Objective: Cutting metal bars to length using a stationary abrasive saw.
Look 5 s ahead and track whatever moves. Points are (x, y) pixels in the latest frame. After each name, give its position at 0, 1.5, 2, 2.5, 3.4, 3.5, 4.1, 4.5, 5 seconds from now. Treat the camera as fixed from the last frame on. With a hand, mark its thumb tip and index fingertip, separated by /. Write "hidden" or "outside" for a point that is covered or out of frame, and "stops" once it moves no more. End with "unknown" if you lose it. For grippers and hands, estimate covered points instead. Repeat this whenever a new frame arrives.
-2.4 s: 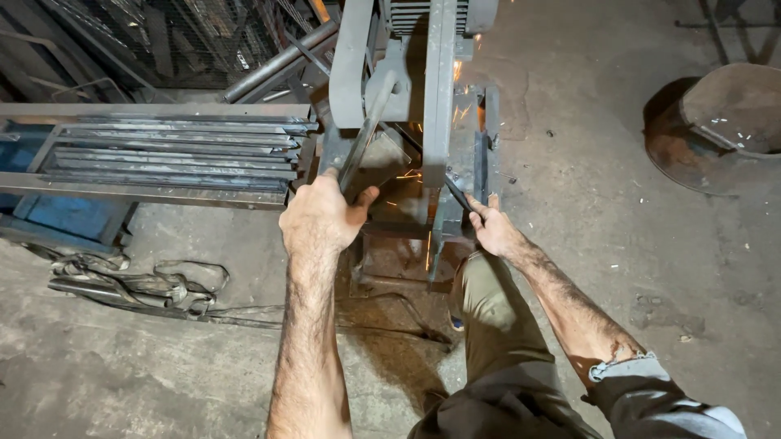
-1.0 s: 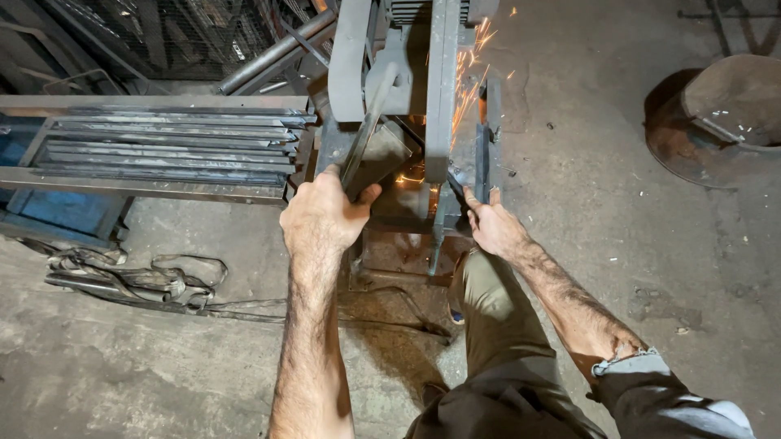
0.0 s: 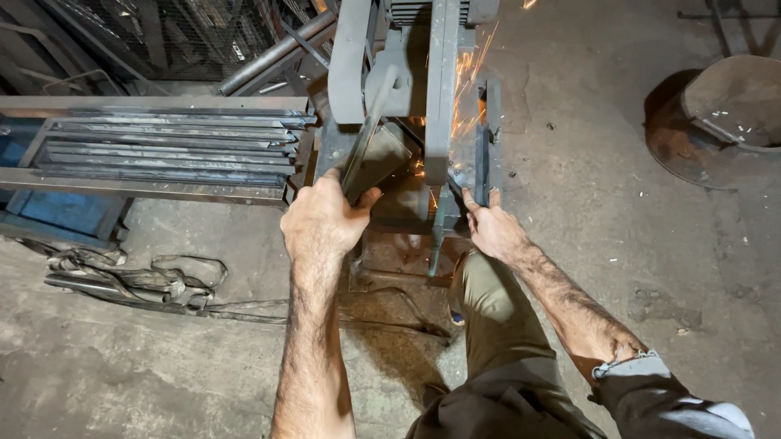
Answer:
right hand: (475, 220)/(465, 189) (472, 208)/(478, 211) stops

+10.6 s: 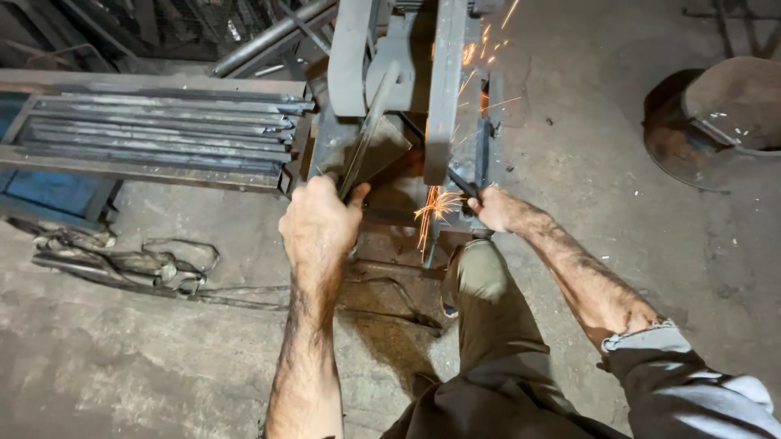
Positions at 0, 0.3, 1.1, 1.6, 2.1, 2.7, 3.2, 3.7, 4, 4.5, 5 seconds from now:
grey pivoting saw head with handle and abrasive disc: (410, 65) (412, 67) (410, 70) (407, 72) (410, 72) (410, 16) outside outside outside outside outside
short dark steel bar: (466, 188) (468, 184) (466, 180) (465, 180) (466, 181) (462, 183) (475, 220) (463, 206) (460, 209) (467, 190) (477, 190)
left hand: (367, 187)/(334, 193) (369, 187)/(337, 196) (369, 189)/(335, 205) (368, 190)/(336, 206) (369, 192)/(337, 207) (352, 58)/(314, 79) outside outside outside unknown
right hand: (470, 201)/(477, 206) (469, 199)/(480, 212) (473, 192)/(486, 205) (471, 193)/(488, 205) (470, 195)/(490, 207) (473, 199)/(487, 213) (486, 250)/(477, 258) (469, 238)/(478, 220) (462, 240)/(478, 226) (465, 224)/(490, 189) (457, 253)/(464, 245)

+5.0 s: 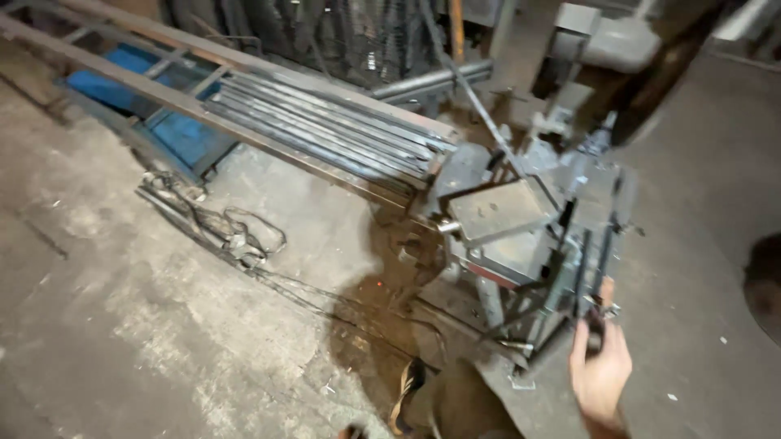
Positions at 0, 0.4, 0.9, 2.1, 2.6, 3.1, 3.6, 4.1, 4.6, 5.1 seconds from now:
short dark steel bar: (603, 268) (566, 273) stops
steel vise screw with T-handle: (447, 228) (452, 227) (419, 216) (418, 200) (425, 200) (423, 206) (424, 196) (427, 208) (424, 195) (431, 206)
left hand: (377, 431)/(375, 423) (405, 307)/(406, 306) (433, 208)/(425, 208) (425, 193)/(421, 191) (434, 188)/(428, 190) (421, 184)/(420, 193) (425, 214)/(421, 209) (431, 216)/(422, 229) (414, 197)/(409, 183) (433, 212)/(427, 206)
right hand: (582, 321)/(590, 316) (450, 269)/(459, 269) (426, 259)/(427, 262) (427, 240)/(426, 242) (421, 245)/(432, 233) (429, 241)/(435, 247) (436, 212)/(434, 230) (429, 230)/(438, 235) (435, 216)/(437, 237) (440, 224)/(435, 247)

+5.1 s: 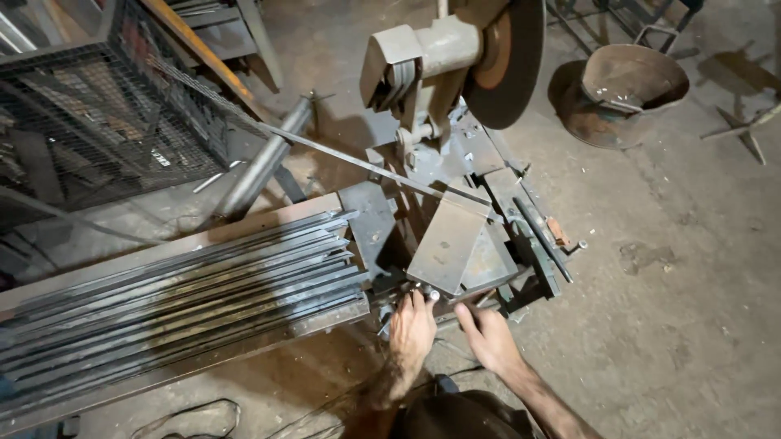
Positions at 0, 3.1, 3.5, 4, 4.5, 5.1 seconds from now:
long steel bar: (338, 154) (205, 252) hidden hidden hidden hidden
left hand: (432, 298)/(420, 297) (246, 244)/(241, 238) (232, 261)/(227, 257) (226, 301)/(220, 285) (137, 340)/(125, 342) (126, 379)/(114, 365)
right hand: (460, 310)/(466, 328) (476, 431)/outside (429, 394)/(442, 401) (319, 294)/(339, 277) (330, 269)/(349, 257) (325, 303)/(347, 290)

